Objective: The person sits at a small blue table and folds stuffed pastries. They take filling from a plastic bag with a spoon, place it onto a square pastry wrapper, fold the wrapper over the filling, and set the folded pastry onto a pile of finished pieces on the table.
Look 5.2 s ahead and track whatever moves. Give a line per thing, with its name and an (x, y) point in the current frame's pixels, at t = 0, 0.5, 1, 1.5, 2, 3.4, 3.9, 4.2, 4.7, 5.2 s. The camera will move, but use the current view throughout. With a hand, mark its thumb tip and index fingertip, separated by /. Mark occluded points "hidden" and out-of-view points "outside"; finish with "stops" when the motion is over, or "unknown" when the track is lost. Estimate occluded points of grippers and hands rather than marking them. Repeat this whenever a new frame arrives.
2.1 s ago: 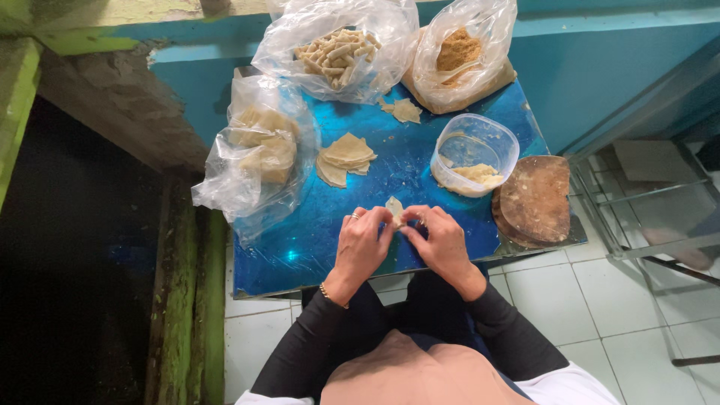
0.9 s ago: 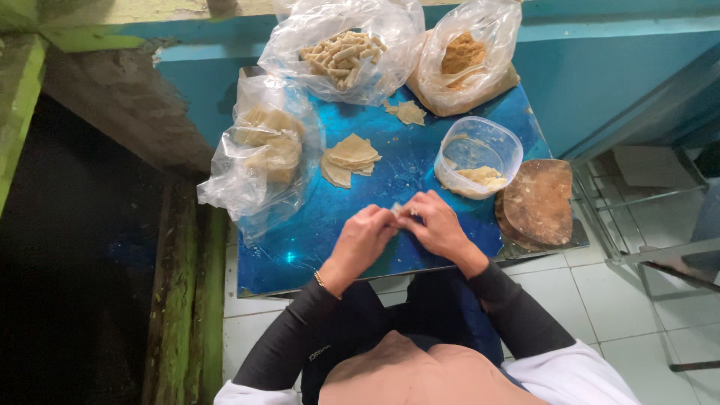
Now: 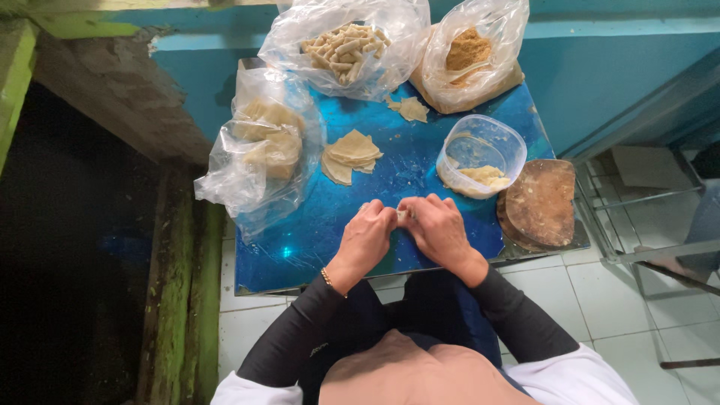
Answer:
pale pastry wrapper: (399, 216) (397, 212) (396, 203) (380, 120) hidden hidden hidden hidden hidden hidden
pale pastry wrapper: hidden hidden hidden hidden (355, 151) (414, 223) (394, 225) (394, 221) (398, 225) (399, 224)
clear plastic tub of paste: (481, 156) (481, 156) (481, 156) (481, 156) (481, 156) (481, 156) (481, 156) (486, 145) (483, 146) (482, 140)
left hand: (391, 222)/(391, 223) (393, 218)/(392, 216) (391, 207)/(391, 204) (374, 185)/(374, 184) (363, 201)/(357, 168) (399, 221)/(405, 206) (389, 209)/(403, 208) (375, 231)/(385, 224) (374, 242)/(386, 228) (374, 240)/(384, 227)
right hand: (403, 220)/(403, 210) (405, 218)/(403, 210) (405, 216)/(402, 201) (397, 131)/(391, 125) (360, 155)/(362, 150) (426, 216)/(416, 209) (439, 220)/(441, 202) (466, 186)/(475, 168) (479, 183)/(482, 171) (465, 174)/(478, 160)

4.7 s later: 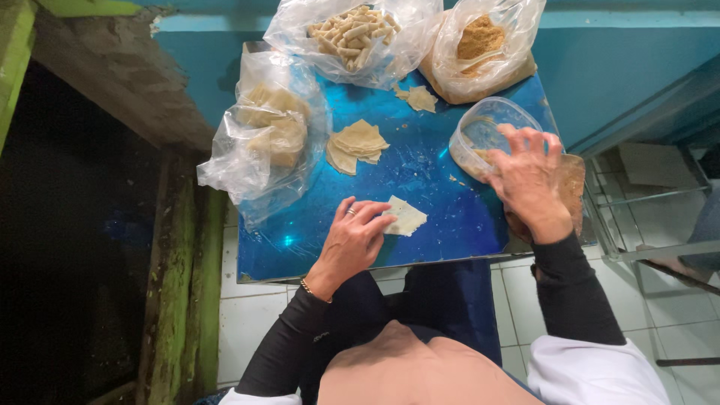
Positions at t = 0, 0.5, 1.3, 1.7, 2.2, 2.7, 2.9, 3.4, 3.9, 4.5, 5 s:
small plastic spoon: (480, 62) (480, 62) (480, 62) (480, 62) (480, 62) (480, 62) (480, 62) (473, 64) (488, 64) (425, 208) (416, 212)
left hand: (380, 234)/(391, 220) (379, 232)/(389, 219) (378, 229)/(385, 218) (379, 229)/(386, 217) (378, 232)/(386, 219) (380, 234)/(386, 221) (379, 232)/(385, 221) (379, 232)/(385, 223) (374, 224)/(381, 212) (388, 232)/(402, 209) (377, 228)/(386, 214)
right hand: (487, 177)/(491, 164) (474, 167)/(488, 153) (420, 216)/(397, 201) (423, 218)/(395, 203) (422, 206)/(396, 201) (485, 109)/(474, 101) (485, 46)/(487, 46) (475, 74)/(476, 70) (506, 67)/(508, 68) (440, 203)/(439, 202) (437, 212)/(425, 205)

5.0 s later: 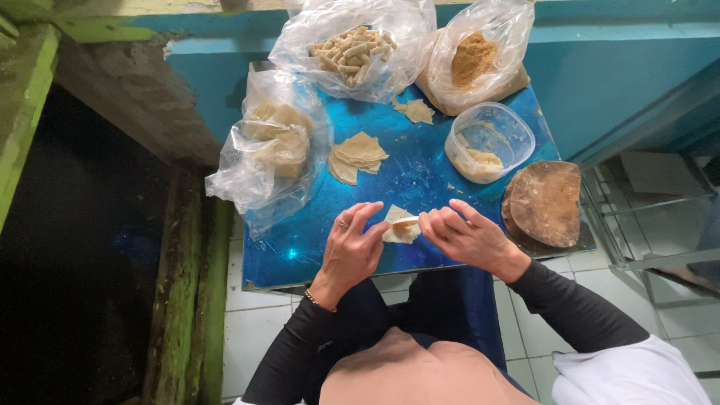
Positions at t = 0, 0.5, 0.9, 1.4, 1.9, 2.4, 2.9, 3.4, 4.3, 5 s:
pale pastry wrapper: (401, 226) (403, 229) (403, 229) (402, 228) (402, 227) (398, 222) (394, 221) (394, 222) (397, 215) (395, 212)
small plastic spoon: (414, 220) (440, 175) (472, 67) (470, 73) stops
left hand: (378, 237)/(386, 224) (383, 244)/(378, 238) (386, 247)/(376, 240) (388, 238)/(383, 236) (397, 236)/(390, 224) (393, 233)/(392, 232) (389, 222)/(383, 214) (388, 226)/(386, 227) (393, 222)/(391, 219) (392, 215)/(389, 209)
right hand: (437, 222)/(424, 215) (467, 178)/(457, 180) (479, 53)/(485, 51) (422, 229)/(427, 227) (412, 236)/(416, 224) (407, 237)/(404, 228) (408, 233)/(402, 229) (400, 223)/(402, 220) (401, 218)/(400, 212) (401, 222)/(400, 207)

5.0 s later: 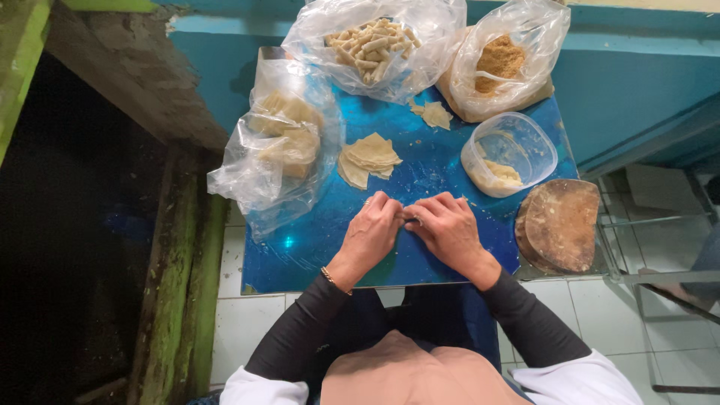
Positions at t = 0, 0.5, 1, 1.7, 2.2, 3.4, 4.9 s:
pale pastry wrapper: (404, 217) (406, 70) hidden hidden hidden hidden hidden
pale pastry wrapper: hidden hidden (370, 152) (403, 131) (416, 221) (412, 227) (409, 228)
left hand: (400, 219)/(397, 213) (392, 203)/(389, 205) (367, 201)/(365, 163) (369, 187)/(373, 162) (404, 212)/(405, 208) (400, 242)/(399, 236) (392, 241)/(395, 235)
right hand: (408, 227)/(409, 212) (409, 77)/(408, 71) (371, 148)/(372, 142) (417, 120)/(409, 121) (432, 216)/(425, 210) (496, 193)/(497, 173) (428, 224)/(403, 208)

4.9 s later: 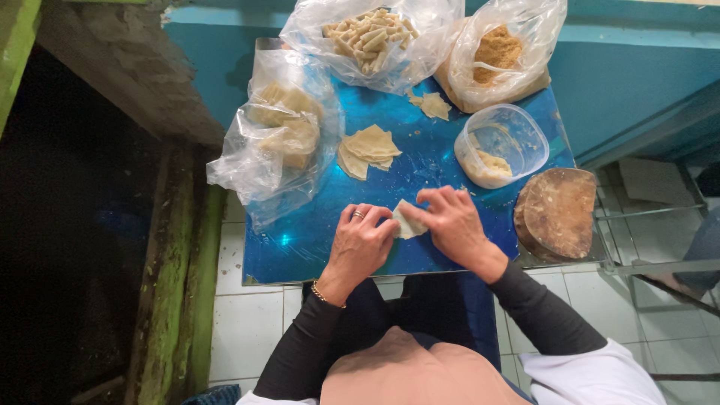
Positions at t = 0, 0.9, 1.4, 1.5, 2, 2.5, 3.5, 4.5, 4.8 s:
small plastic spoon: (493, 69) (493, 69) (486, 64) (484, 64) (509, 72) (482, 66) (431, 210) (470, 159) (512, 64)
left hand: (392, 234)/(394, 227) (390, 235)/(393, 230) (391, 239)/(392, 234) (392, 239)/(393, 234) (392, 234)/(393, 226) (389, 231)/(388, 225) (394, 234)/(402, 211) (395, 237)/(397, 219) (388, 229)/(393, 216)
right hand: (427, 217)/(402, 201) (508, 96)/(502, 97) (494, 49)/(499, 55) (499, 55)/(502, 62) (529, 62)/(530, 64) (491, 50)/(496, 57) (446, 206)/(442, 202) (497, 156)/(488, 156) (526, 60)/(520, 60)

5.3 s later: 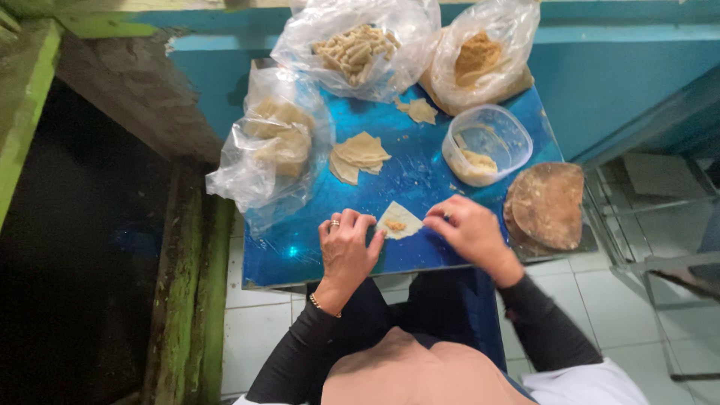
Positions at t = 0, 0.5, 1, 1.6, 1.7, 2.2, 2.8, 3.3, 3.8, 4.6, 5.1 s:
pale pastry wrapper: (398, 222) (397, 221) (397, 222) (396, 216) (395, 216) (394, 214) (396, 211) (399, 212) (400, 208) (392, 136) hidden
left hand: (382, 232)/(373, 224) (381, 228)/(372, 226) (386, 225)/(381, 221) (391, 231)/(390, 228) (390, 225)/(389, 224) (389, 215)/(383, 211) (388, 212)/(386, 213) (394, 214)/(391, 215) (392, 211)/(392, 210) (378, 185)/(380, 190) (348, 179)/(351, 173)
right hand: (429, 222)/(432, 219) (417, 224)/(424, 222) (410, 221)/(416, 213) (404, 235)/(399, 225) (400, 227)/(404, 223) (400, 230)/(398, 226) (399, 222)/(401, 217) (402, 223)/(401, 210) (402, 215)/(403, 202) (411, 139)/(400, 136) (373, 153)/(375, 145)

